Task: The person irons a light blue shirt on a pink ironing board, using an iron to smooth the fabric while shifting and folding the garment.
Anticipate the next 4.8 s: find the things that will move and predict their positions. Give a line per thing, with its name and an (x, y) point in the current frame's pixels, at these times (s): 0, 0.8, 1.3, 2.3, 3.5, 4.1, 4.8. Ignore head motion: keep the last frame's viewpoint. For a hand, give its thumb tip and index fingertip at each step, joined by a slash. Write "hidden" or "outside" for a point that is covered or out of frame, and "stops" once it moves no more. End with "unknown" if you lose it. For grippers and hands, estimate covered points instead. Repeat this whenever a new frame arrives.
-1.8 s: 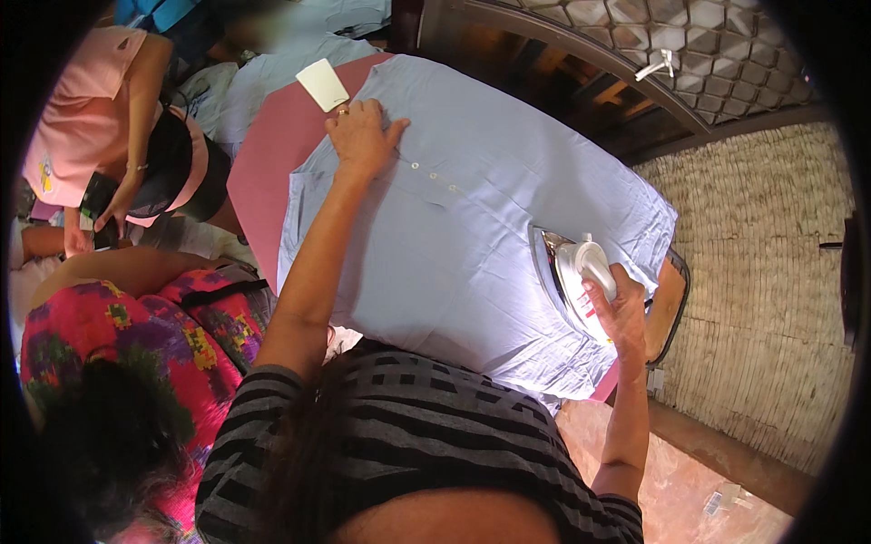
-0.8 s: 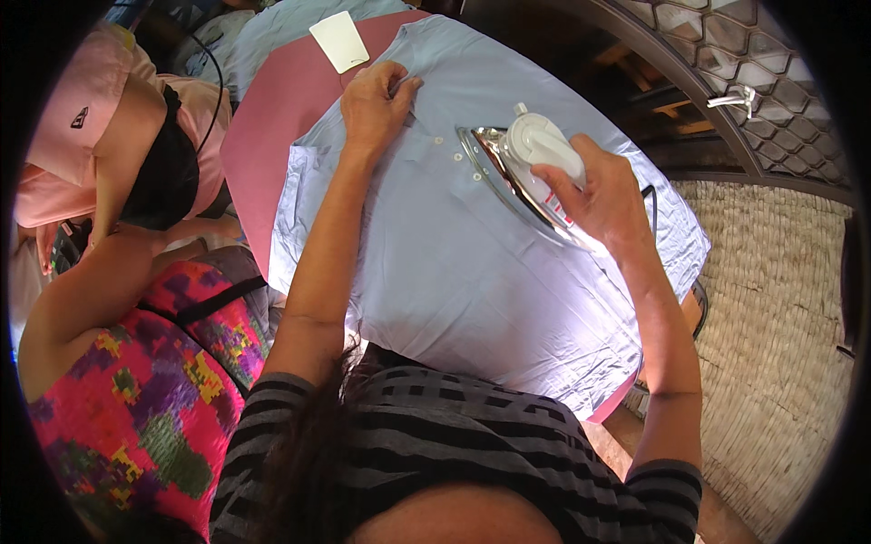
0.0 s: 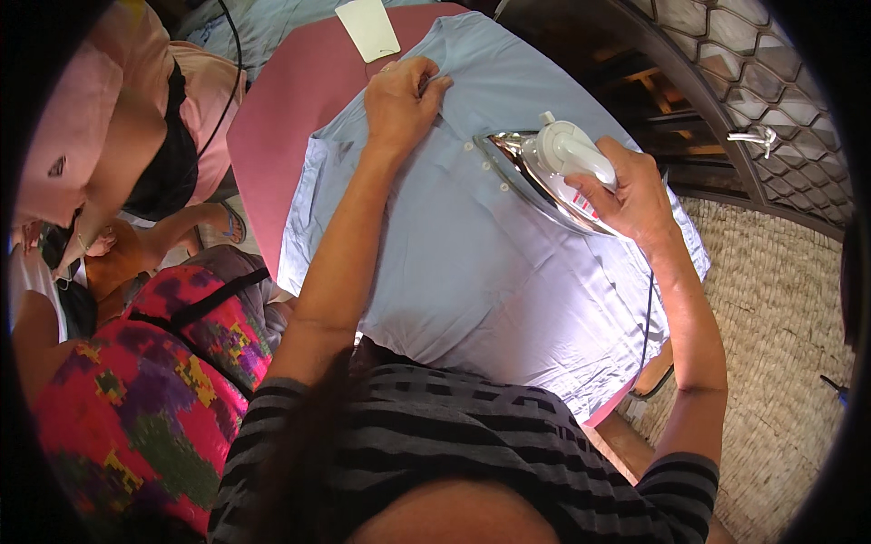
white and chrome clothes iron: (555, 174) (541, 171) (532, 158) (532, 284) (489, 263) (485, 248) (484, 254)
left hand: (449, 82)/(433, 77) (453, 91)/(436, 85) (441, 91)/(422, 84) (426, 119)/(404, 114) stops
right hand: (562, 178)/(590, 167) (554, 180)/(576, 162) (529, 152)/(548, 136) (539, 291)/(555, 288) (497, 261)/(514, 268) (484, 259)/(503, 263) (487, 265)/(504, 263)

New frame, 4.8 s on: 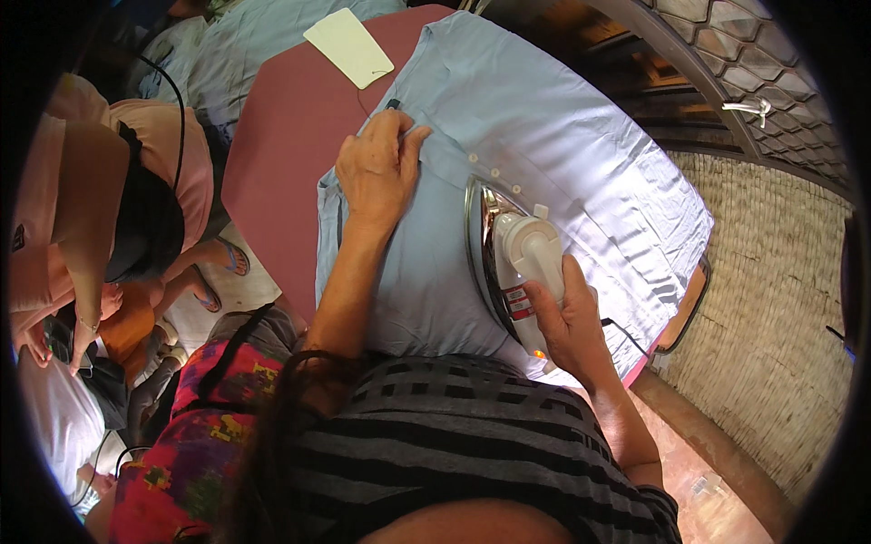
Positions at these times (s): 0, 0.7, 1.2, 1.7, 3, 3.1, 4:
white and chrome clothes iron: (517, 267) (520, 287) (553, 285) (513, 261) (569, 263) (577, 271) (605, 308)
left hand: (428, 129)/(404, 130) (427, 128)/(403, 120) (445, 181)/(448, 134) (428, 171)/(427, 125) (461, 179)/(471, 127) (461, 177)/(469, 127) (504, 198)/(509, 148)
right hand: (525, 279)/(536, 270) (530, 292)/(538, 280) (569, 289)/(581, 290) (523, 274)/(537, 266) (586, 250)/(590, 260) (595, 266)/(603, 270) (619, 309)/(623, 303)

